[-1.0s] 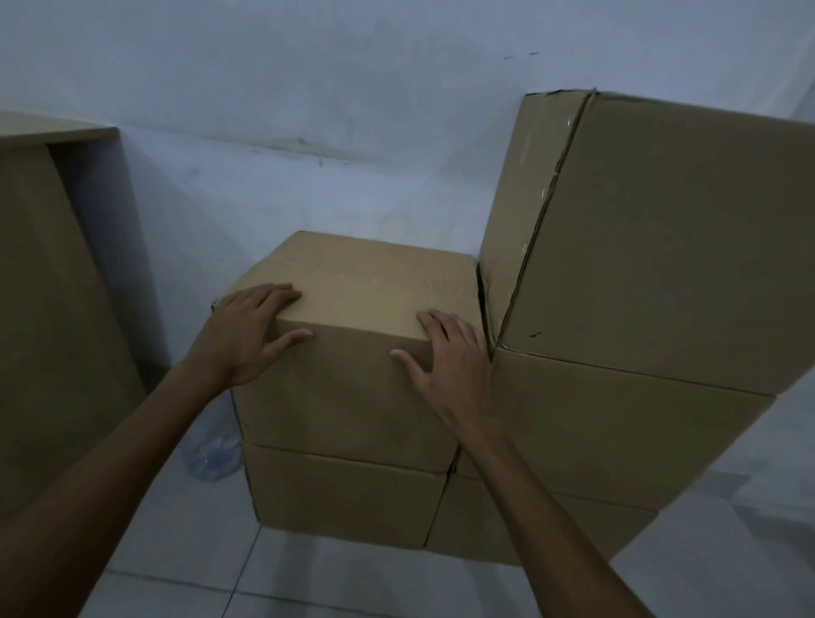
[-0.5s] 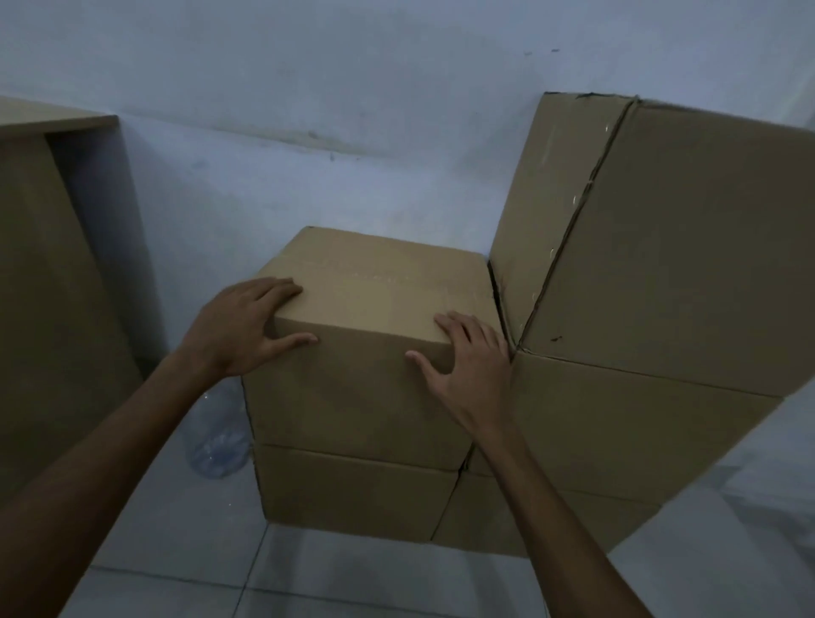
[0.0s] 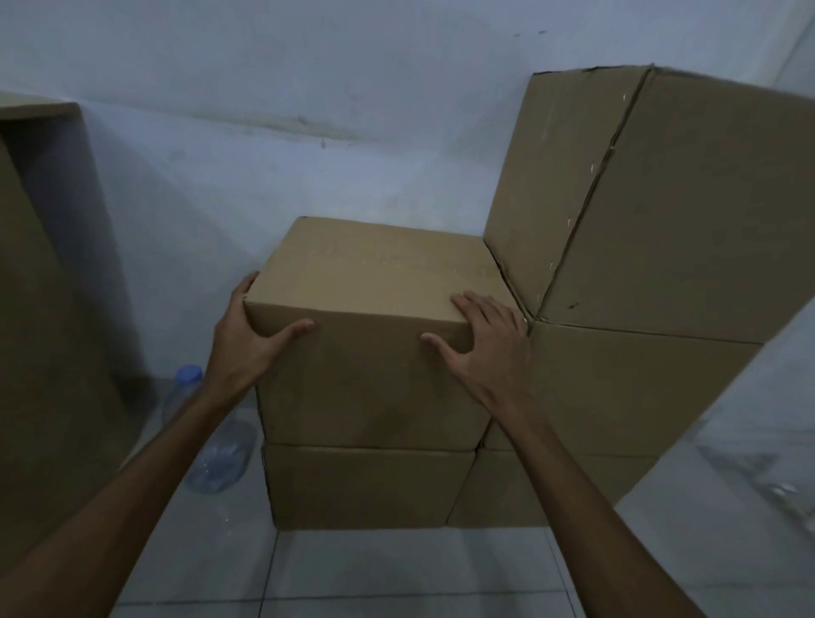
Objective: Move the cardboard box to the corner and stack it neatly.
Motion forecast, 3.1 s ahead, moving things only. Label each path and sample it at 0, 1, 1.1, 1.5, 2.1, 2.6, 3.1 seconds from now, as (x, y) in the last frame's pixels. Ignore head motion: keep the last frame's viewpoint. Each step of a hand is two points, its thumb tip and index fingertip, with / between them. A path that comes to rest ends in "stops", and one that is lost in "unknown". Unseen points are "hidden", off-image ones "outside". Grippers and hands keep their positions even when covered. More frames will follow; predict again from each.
brown cardboard box: (379, 334) (383, 346) (383, 351) (384, 356) (383, 349) stops
left hand: (311, 323)/(257, 268) (314, 322)/(259, 277) (313, 336)/(260, 295) (297, 447)/(274, 401) (300, 452)/(279, 426) stops
right hand: (428, 331)/(457, 297) (437, 331)/(467, 293) (443, 342)/(480, 295) (441, 429)/(469, 379) (430, 467)/(447, 412) (431, 465)/(442, 413) (428, 463)/(436, 413)

